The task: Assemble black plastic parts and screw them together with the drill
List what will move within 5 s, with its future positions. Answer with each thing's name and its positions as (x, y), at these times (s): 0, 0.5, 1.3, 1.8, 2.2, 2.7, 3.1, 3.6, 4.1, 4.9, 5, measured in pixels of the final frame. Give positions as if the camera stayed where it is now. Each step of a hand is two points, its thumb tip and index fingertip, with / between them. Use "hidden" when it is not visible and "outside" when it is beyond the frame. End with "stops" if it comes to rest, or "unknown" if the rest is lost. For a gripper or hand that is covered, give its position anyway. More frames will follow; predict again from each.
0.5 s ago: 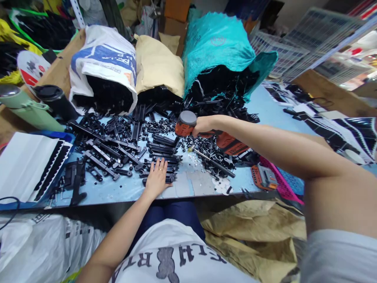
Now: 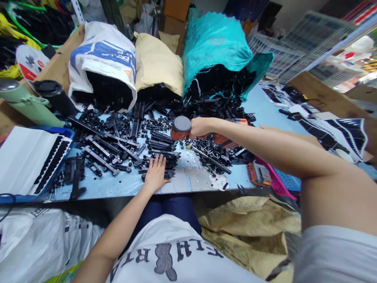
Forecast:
orange cordless drill: (200, 132) (199, 140) (205, 153) (202, 160) (198, 163) (261, 164) (258, 163) (254, 167) stops
black folding plastic stand: hidden hidden hidden hidden hidden hidden hidden (159, 176) (155, 175) (196, 192) (189, 192)
left hand: (171, 179)/(165, 157) (171, 178)/(165, 157) (172, 178)/(165, 157) (171, 178)/(165, 157) (171, 177)/(166, 158) (173, 176)/(171, 172) (161, 175)/(158, 171) (150, 177)/(146, 178) (147, 177)/(146, 172) (183, 183)/(184, 190) (176, 182)/(172, 189)
right hand: (192, 139)/(193, 139) (190, 147)/(190, 144) (196, 162)/(193, 160) (195, 169)/(193, 166) (196, 178)/(194, 175) (247, 154)/(249, 153) (251, 151)/(258, 153) (181, 139)/(180, 136) (172, 141)/(170, 132) unknown

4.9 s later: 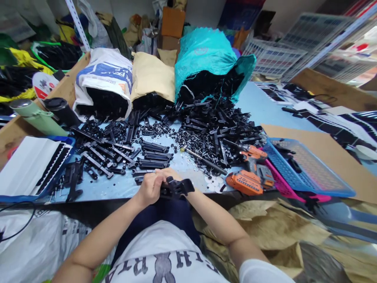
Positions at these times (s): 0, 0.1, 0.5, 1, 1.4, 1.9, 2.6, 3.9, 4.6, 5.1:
small hammer: (204, 161) (204, 161) (203, 159) (197, 166) (185, 182) (201, 158) stops
black folding plastic stand: (176, 187) (172, 189) (167, 188) (167, 178) (165, 177) (168, 179) (172, 178) (169, 169) (164, 170) (163, 178)
left hand: (162, 178)/(166, 187) (158, 179)/(158, 187) (157, 184)/(150, 187) (157, 179)/(161, 172) (156, 180)/(160, 173) (159, 181)/(160, 179) (171, 183)/(173, 175) (170, 177)/(165, 164) (167, 176)/(160, 164) (165, 181)/(164, 171)

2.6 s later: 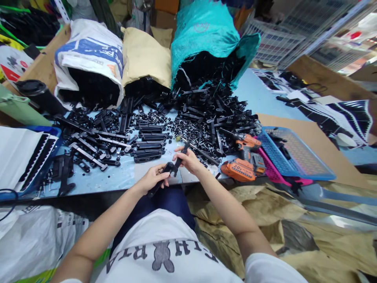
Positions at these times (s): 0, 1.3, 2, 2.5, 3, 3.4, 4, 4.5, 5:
black folding plastic stand: (170, 168) (166, 159) (161, 160) (160, 169) (166, 191) (169, 201) (147, 166) hidden hidden
bunch of assembled black plastic stands: (150, 144) (150, 144) (150, 144) (150, 144) (150, 144) (150, 144) (149, 145) (153, 157) (149, 171)
left hand: (169, 173)/(171, 165) (168, 168)/(163, 154) (165, 166)/(158, 155) (163, 171)/(161, 162) (153, 185)/(150, 190) (161, 204)/(162, 187) (156, 175)/(156, 177) (150, 157)/(152, 159) (152, 173)/(142, 167)
right hand: (177, 153)/(178, 154) (175, 156)/(173, 167) (166, 162)/(171, 163) (171, 172)/(172, 164) (182, 195)/(185, 186) (152, 176)/(141, 172) (157, 132)/(150, 127) (154, 152)/(151, 141) (148, 170)/(143, 154)

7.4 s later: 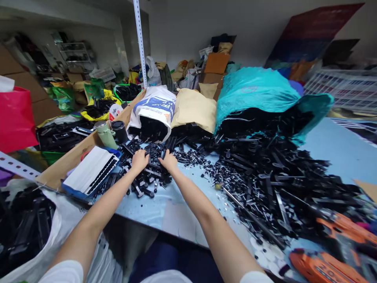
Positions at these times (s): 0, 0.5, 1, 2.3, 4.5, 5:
flat black plastic base: hidden (181, 167) (189, 212) (205, 209) (238, 263) outside
narrow black plastic arm: hidden hidden (172, 194) (193, 220) (221, 259) hidden
left hand: (148, 155)/(147, 153) (152, 142)/(151, 142) (174, 197)/(172, 199) (199, 215)/(198, 217) unknown
right hand: (160, 159)/(166, 153) (180, 170)/(180, 165) (192, 220)/(190, 208) (206, 220)/(204, 200) outside/(231, 257) outside

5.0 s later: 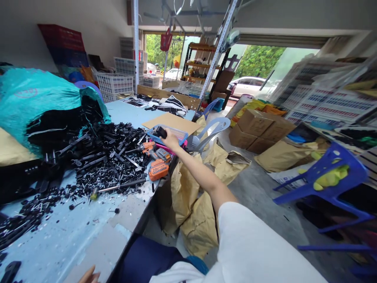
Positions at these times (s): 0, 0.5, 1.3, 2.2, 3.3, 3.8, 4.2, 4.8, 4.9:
flat black plastic base: hidden (118, 176) (90, 255) (108, 218) (59, 256) (56, 259) (64, 258) (88, 261) (82, 265)
small black plastic piece: hidden hidden hidden outside (42, 270) (40, 263) (51, 267) hidden hidden
right hand: (160, 140)/(162, 135) (115, 185)/(116, 176) (85, 270)/(86, 260) (96, 220)/(96, 210) (64, 266)/(49, 245) (56, 276)/(53, 242) (62, 269)/(53, 254) (111, 162)/(114, 159) (117, 162)/(119, 157)

